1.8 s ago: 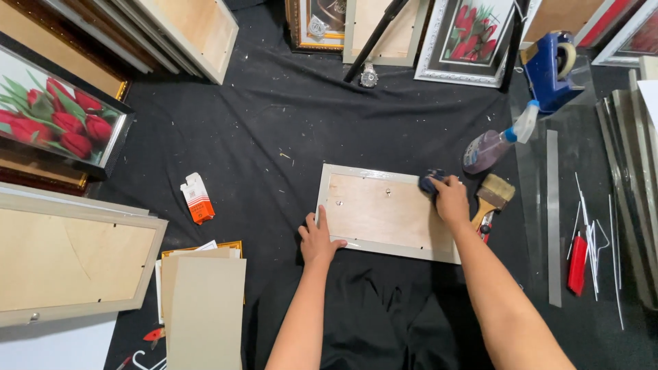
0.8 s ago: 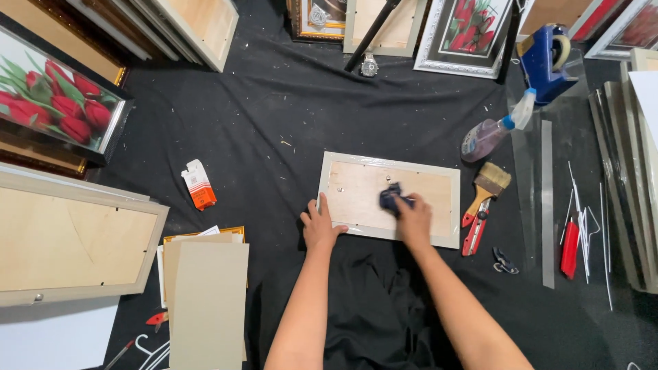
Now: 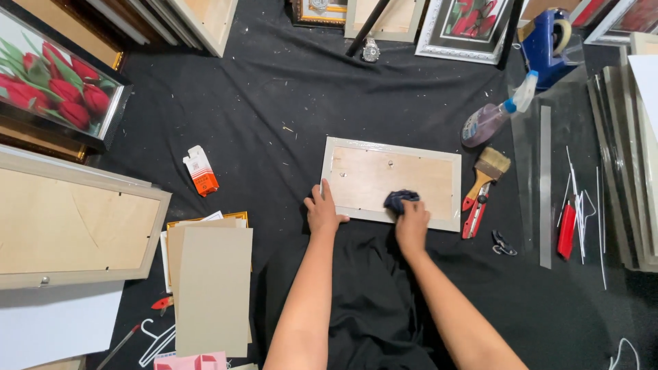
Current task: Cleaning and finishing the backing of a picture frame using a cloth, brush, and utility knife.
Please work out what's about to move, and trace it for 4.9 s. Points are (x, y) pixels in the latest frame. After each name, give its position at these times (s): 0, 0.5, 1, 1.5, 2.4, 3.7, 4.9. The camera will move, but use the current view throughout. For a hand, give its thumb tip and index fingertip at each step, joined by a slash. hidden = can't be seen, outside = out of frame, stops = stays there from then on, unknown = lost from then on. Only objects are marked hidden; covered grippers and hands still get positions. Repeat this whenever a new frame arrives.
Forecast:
dark blue cloth: (400, 201) (411, 213) (454, 210) (434, 188) (442, 172) (434, 172) (457, 184)
right hand: (404, 217)/(401, 203) (411, 230)/(411, 216) (452, 224)/(456, 211) (440, 204)/(434, 185) (441, 187)/(445, 171) (434, 191)/(435, 169) (454, 200)/(452, 183)

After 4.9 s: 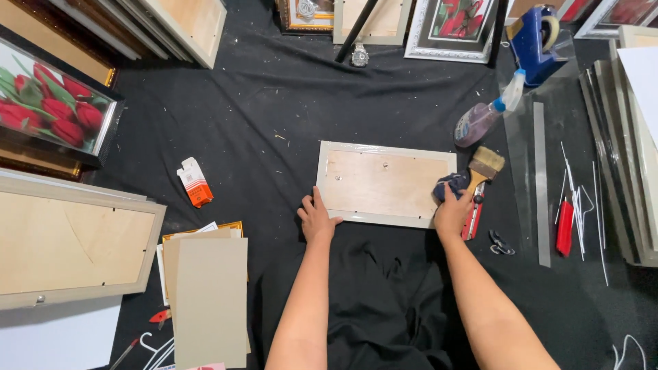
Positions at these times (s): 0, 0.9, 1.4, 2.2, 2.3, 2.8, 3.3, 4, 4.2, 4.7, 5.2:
dark blue cloth: (449, 186) (457, 203) (387, 213) (485, 200) (495, 204) (512, 221) stops
wooden paintbrush with red tip: (481, 171) (481, 171) (481, 171) (481, 171) (481, 171) (481, 171) (485, 173) (489, 172) (486, 177) (378, 196) (417, 199)
red utility knife: (474, 214) (474, 214) (474, 214) (474, 214) (474, 214) (474, 214) (491, 217) stops
left hand: (341, 219)/(313, 189) (341, 218)/(314, 191) (341, 218)/(314, 192) (339, 218)/(312, 191) (339, 217)/(313, 191) (340, 219)/(313, 191) (337, 217)/(312, 190) (339, 216)/(313, 189) (341, 217)/(314, 189) (341, 217)/(312, 190) (323, 222)/(311, 189)
right hand: (448, 201)/(445, 185) (452, 220)/(454, 204) (393, 231)/(391, 216) (494, 217)/(493, 205) (502, 215)/(503, 203) (466, 212)/(487, 198) (480, 213)/(488, 213) (489, 191)/(500, 183) (493, 189)/(500, 187) (396, 185)/(404, 190) (428, 186)/(436, 195)

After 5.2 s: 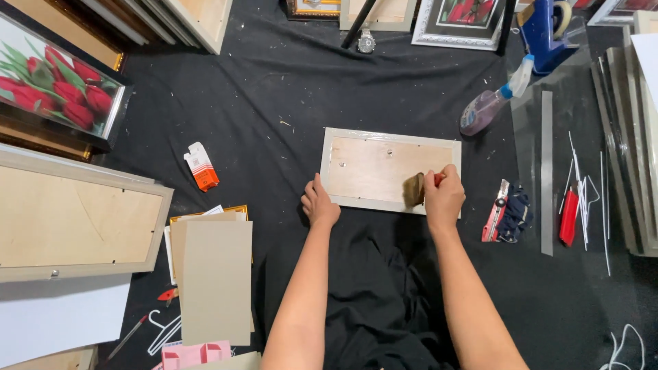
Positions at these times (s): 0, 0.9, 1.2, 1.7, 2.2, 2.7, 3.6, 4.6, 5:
wooden paintbrush with red tip: (422, 186) (473, 182) (470, 161) (378, 154) (339, 138) (414, 145) (452, 131) (493, 176) (484, 167)
left hand: (327, 209)/(316, 175) (351, 206)/(323, 176) stops
right hand: (433, 173)/(441, 182) (487, 169)/(488, 174) (472, 152)/(474, 157) (390, 148)/(393, 144) (347, 135)/(349, 131) (425, 140)/(428, 139) (457, 126)/(461, 124) (498, 174)/(501, 172) (490, 166)/(494, 164)

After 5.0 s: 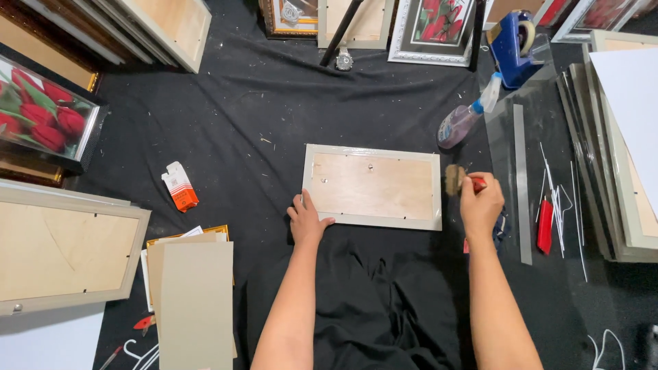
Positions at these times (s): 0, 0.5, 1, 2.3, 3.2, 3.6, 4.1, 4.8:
wooden paintbrush with red tip: (461, 181) (328, 200) (420, 220) (463, 184) stops
red utility knife: (467, 244) (467, 244) (467, 244) (498, 215) (475, 198) (476, 191) (458, 215) (451, 203)
left hand: (334, 220)/(303, 192) (328, 220)/(292, 188) (348, 220)/(309, 191) (344, 219)/(302, 196) (344, 217)/(301, 195) (345, 217)/(301, 193) (383, 234)/(382, 202) (392, 229)/(395, 207)
right hand: (467, 179)/(470, 178) (339, 195)/(341, 191) (438, 219)/(438, 213) (470, 221)/(478, 222) (445, 193)/(437, 200) (442, 191)/(444, 193) (418, 215)/(425, 213) (418, 214)/(422, 210)

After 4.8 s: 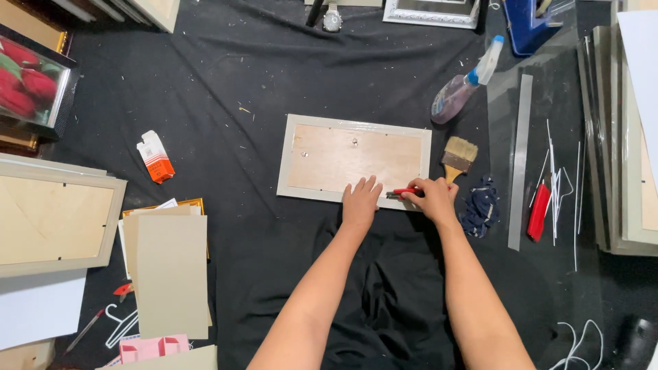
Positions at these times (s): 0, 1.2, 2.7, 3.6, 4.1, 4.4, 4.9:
red utility knife: (408, 192) (401, 194) (339, 187) (336, 183) (332, 184) (335, 186) (333, 198)
left hand: (376, 207)/(380, 185) (376, 207)/(380, 186) (316, 201)/(319, 181) stops
right hand: (404, 194)/(410, 189) (408, 198)/(403, 193) (344, 189)/(343, 183) (342, 187)/(339, 181) (340, 190)/(335, 182) (341, 196)/(334, 187) (330, 197)/(328, 195)

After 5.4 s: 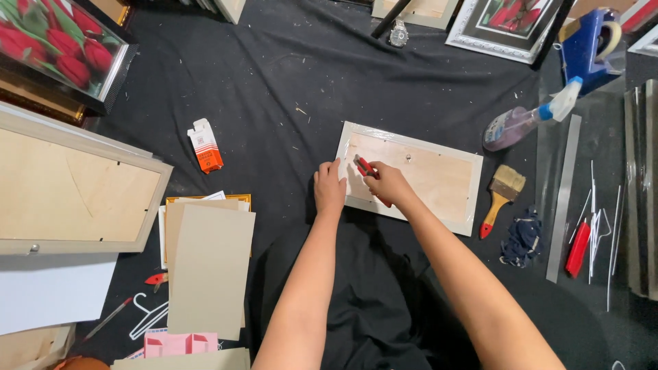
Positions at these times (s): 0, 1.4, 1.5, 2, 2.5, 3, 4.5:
red utility knife: (369, 172) hidden hidden (384, 155) (396, 154) stops
left hand: (343, 180)/(338, 162) (338, 174)/(332, 157) (339, 175)/(332, 155) (350, 180)/(346, 157) (379, 189)/(372, 164) stops
right hand: (364, 181)/(368, 167) (327, 164)/(329, 163) (323, 167)/(328, 166) (391, 158)/(392, 156) (394, 163)/(396, 149) stops

